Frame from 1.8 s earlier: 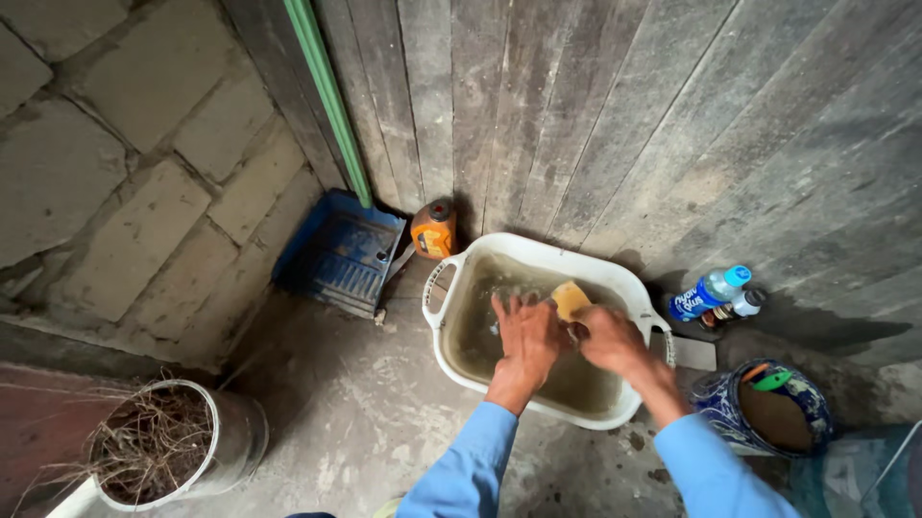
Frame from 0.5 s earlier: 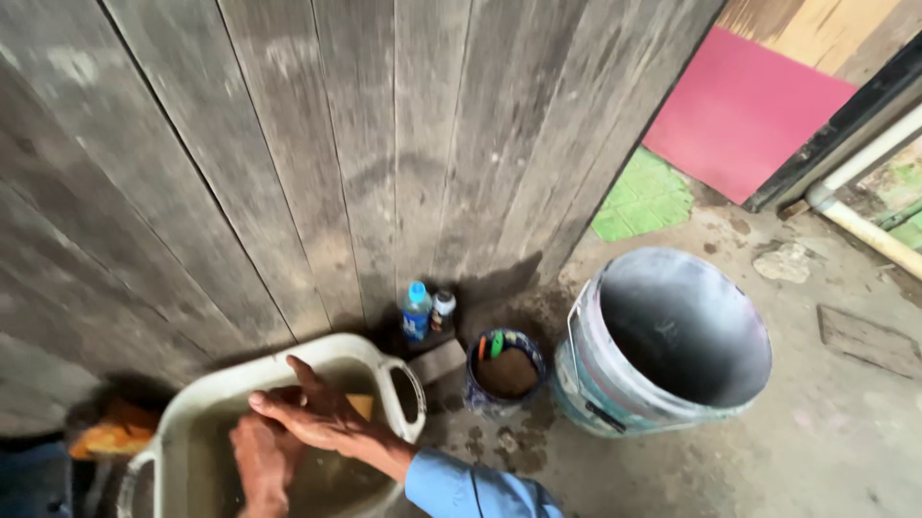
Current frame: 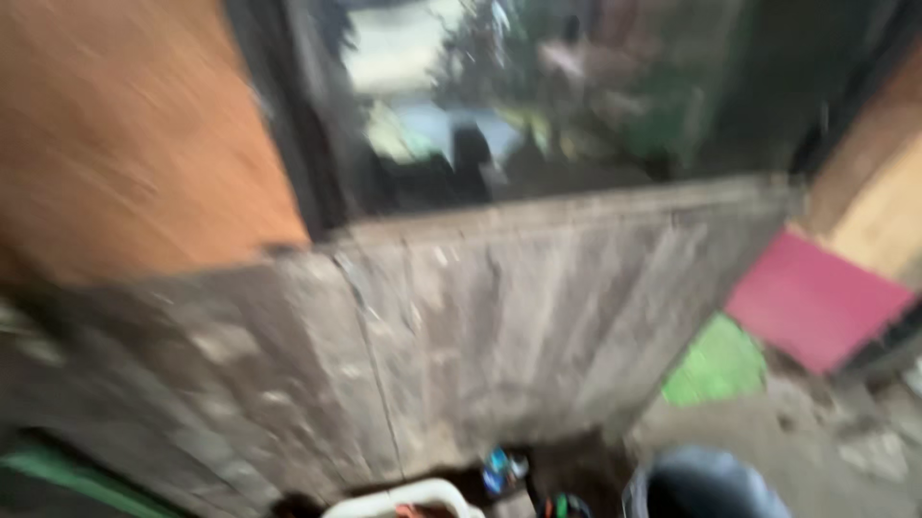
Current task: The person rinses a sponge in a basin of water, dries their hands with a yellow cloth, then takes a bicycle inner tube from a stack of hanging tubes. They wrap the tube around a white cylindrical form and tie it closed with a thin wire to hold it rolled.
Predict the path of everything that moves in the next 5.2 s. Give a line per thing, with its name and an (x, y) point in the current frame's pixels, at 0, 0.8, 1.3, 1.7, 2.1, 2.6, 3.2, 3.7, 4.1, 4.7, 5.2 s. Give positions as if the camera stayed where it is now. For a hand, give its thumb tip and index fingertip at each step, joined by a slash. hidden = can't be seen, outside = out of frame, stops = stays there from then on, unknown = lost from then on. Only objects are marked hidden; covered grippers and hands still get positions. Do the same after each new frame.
yellow cloth: hidden hidden hidden hidden hidden hidden (582, 171) (582, 171) (582, 171) (582, 171) (549, 166)
left hand: (404, 492)/(407, 495) (572, 264)/(514, 273) (624, 404)/(501, 370) outside/(795, 410) outside outside outside outside (826, 87)/(798, 100) (646, 128)/(633, 136) (576, 145)/(567, 166)

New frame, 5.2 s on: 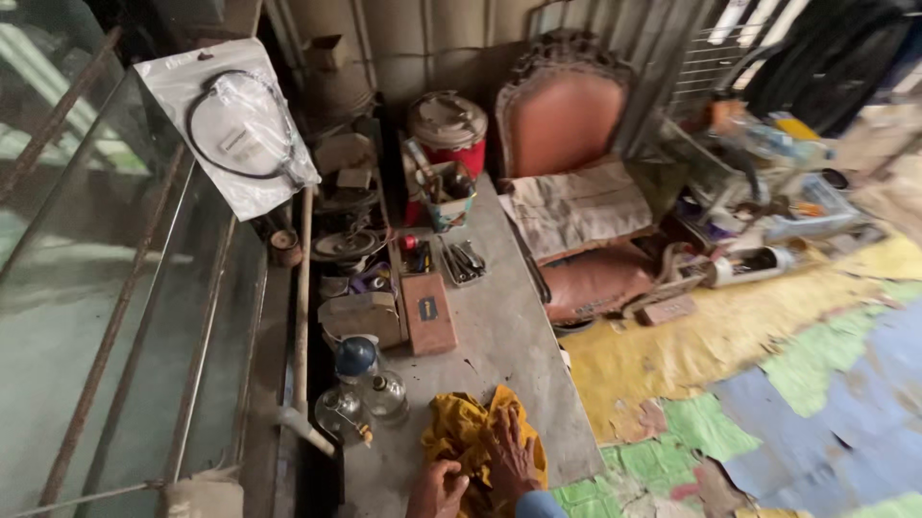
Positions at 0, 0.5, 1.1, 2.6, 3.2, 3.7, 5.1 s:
yellow cloth: (478, 440) (502, 362) (514, 338) (531, 366) (495, 370) (517, 360) (511, 393)
left hand: (471, 466)/(461, 458) (479, 389)/(465, 382) (474, 353)/(450, 346) (513, 338)/(534, 333) (477, 332)/(498, 321) (495, 334)/(524, 324) (469, 286)/(518, 271)
right hand: (482, 457)/(475, 414) (550, 321)/(535, 316) (560, 310)/(558, 303) (509, 358)/(502, 340) (511, 342)/(492, 334) (527, 323)/(510, 310) (530, 340)/(528, 324)

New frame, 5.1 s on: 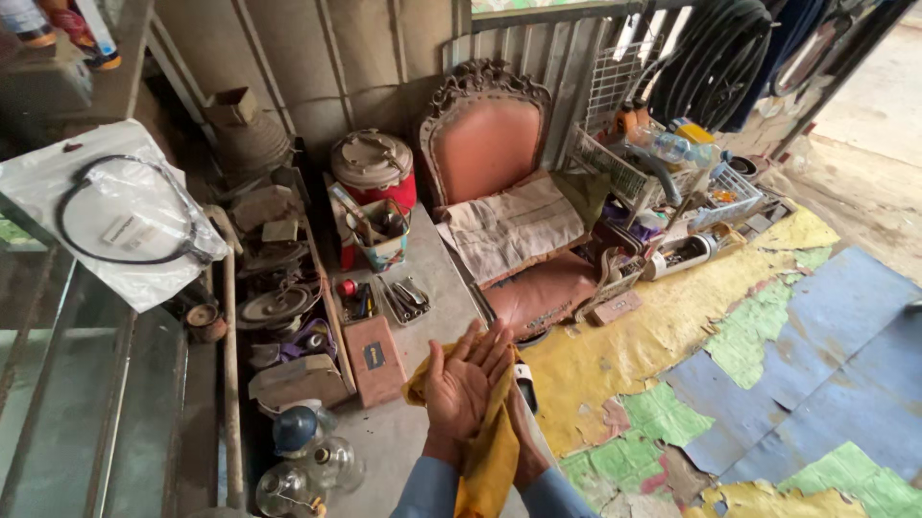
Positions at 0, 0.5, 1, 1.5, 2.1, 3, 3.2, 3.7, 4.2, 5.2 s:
yellow cloth: (490, 439) (473, 425) (464, 425) (499, 409) (456, 389) (439, 410) (434, 402) (423, 426) (415, 422) hidden
left hand: (432, 340)/(479, 317) (442, 337)/(437, 310) (485, 438)/(488, 417) (501, 402)/(498, 382) (439, 343)/(451, 345) (424, 361)/(446, 365) (414, 351)/(439, 361) (410, 374)/(409, 376) (476, 419)/(457, 395) (725, 412)/(716, 407)
right hand: (500, 381)/(496, 361) (475, 389)/(474, 374) (447, 418)/(445, 386) (495, 366)/(488, 364) (460, 375)/(457, 356) (492, 345)/(445, 335) (467, 367)/(442, 354) (441, 457)/(433, 435) (499, 466)/(501, 448) (753, 424)/(747, 415)

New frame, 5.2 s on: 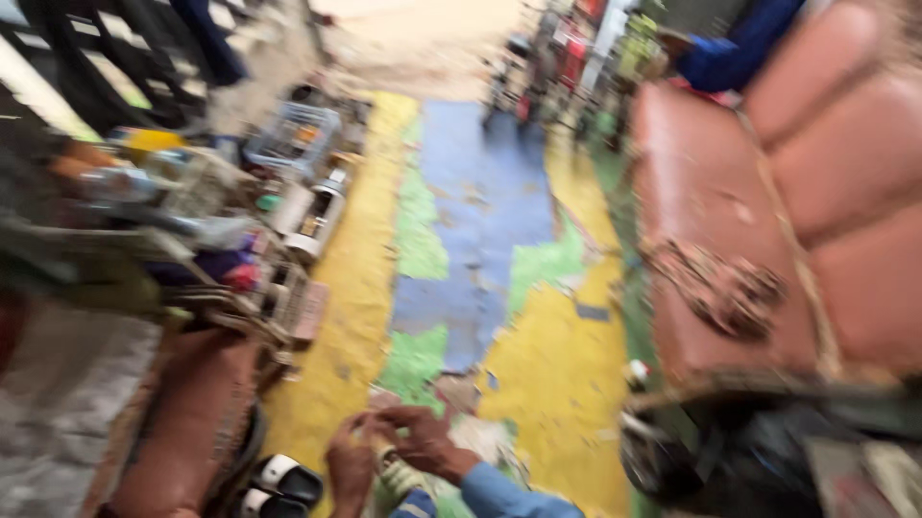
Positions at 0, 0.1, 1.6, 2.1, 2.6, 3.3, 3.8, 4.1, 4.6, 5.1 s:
black bicycle inner tube: hidden hidden (105, 53) (105, 53) (105, 53) (100, 53) (94, 14) outside (95, 1) (98, 4)
left hand: (368, 417)/(365, 413) (372, 388)/(370, 385) (232, 118)/(237, 125) (176, 73)/(180, 77) (131, 76)/(127, 81) (115, 57)/(79, 55) (61, 13)/(56, 16) outside outside outside
right hand: (376, 429)/(371, 420) (377, 394)/(374, 387) (238, 114)/(237, 120) (185, 71)/(188, 78) (141, 22)/(137, 13) (119, 25)/(117, 24) outside outside outside outside

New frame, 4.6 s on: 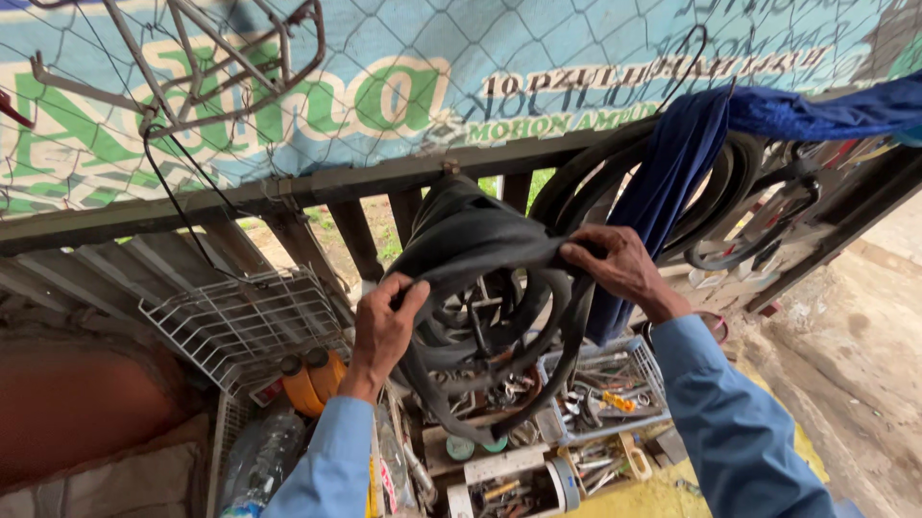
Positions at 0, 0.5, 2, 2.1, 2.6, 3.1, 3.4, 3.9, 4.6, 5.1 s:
black bicycle inner tube: (490, 317) (489, 322) (469, 281) (472, 281) (468, 275) (461, 271) (463, 277) (461, 279) (472, 265) (478, 270)
left hand: (425, 285)/(418, 302) (423, 287)/(417, 304) (428, 309)/(411, 291) (429, 310)/(415, 293) (437, 300)/(411, 283) (457, 304)/(439, 286) (462, 304)/(445, 286) (468, 303)/(445, 285) (455, 299)/(437, 287) (445, 301)/(428, 291)
right hand: (567, 252)/(572, 249) (561, 262)/(565, 258) (523, 261)/(540, 215) (529, 271)/(550, 223) (529, 235)/(523, 208) (497, 203)/(491, 176) (495, 190)/(487, 176) (494, 174)/(490, 159) (522, 218)/(524, 200) (522, 246)/(528, 226)

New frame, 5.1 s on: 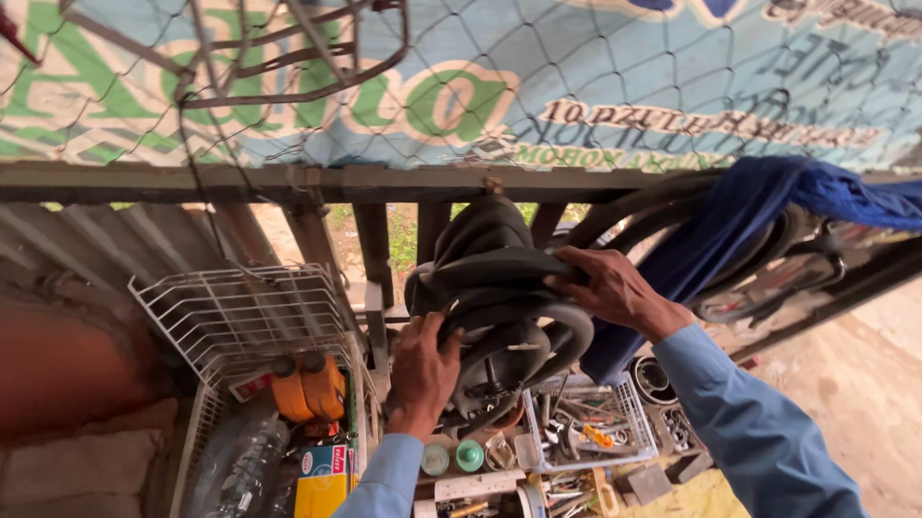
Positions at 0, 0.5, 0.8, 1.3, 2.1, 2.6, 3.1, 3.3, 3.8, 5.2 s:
black bicycle inner tube: (497, 302) (505, 306) (511, 303) (515, 317) (481, 350) (483, 365) (472, 406) (475, 423) (451, 458) outside
left hand: (460, 331)/(443, 318) (503, 356)/(489, 285) (493, 341)/(500, 285) (492, 327)/(490, 299) (412, 340)/(414, 332) (408, 313)/(411, 317) (387, 374)/(389, 377) (392, 398)/(396, 405) (412, 441)/(414, 449) (470, 475)/(479, 486)
right hand: (552, 287)/(560, 266) (586, 296)/(582, 270) (590, 285)/(588, 268) (539, 355)/(523, 315) (523, 401)/(491, 357) (515, 411)/(495, 370) (551, 439)/(545, 415) (545, 459)/(539, 439) (529, 508)/(524, 498) outside

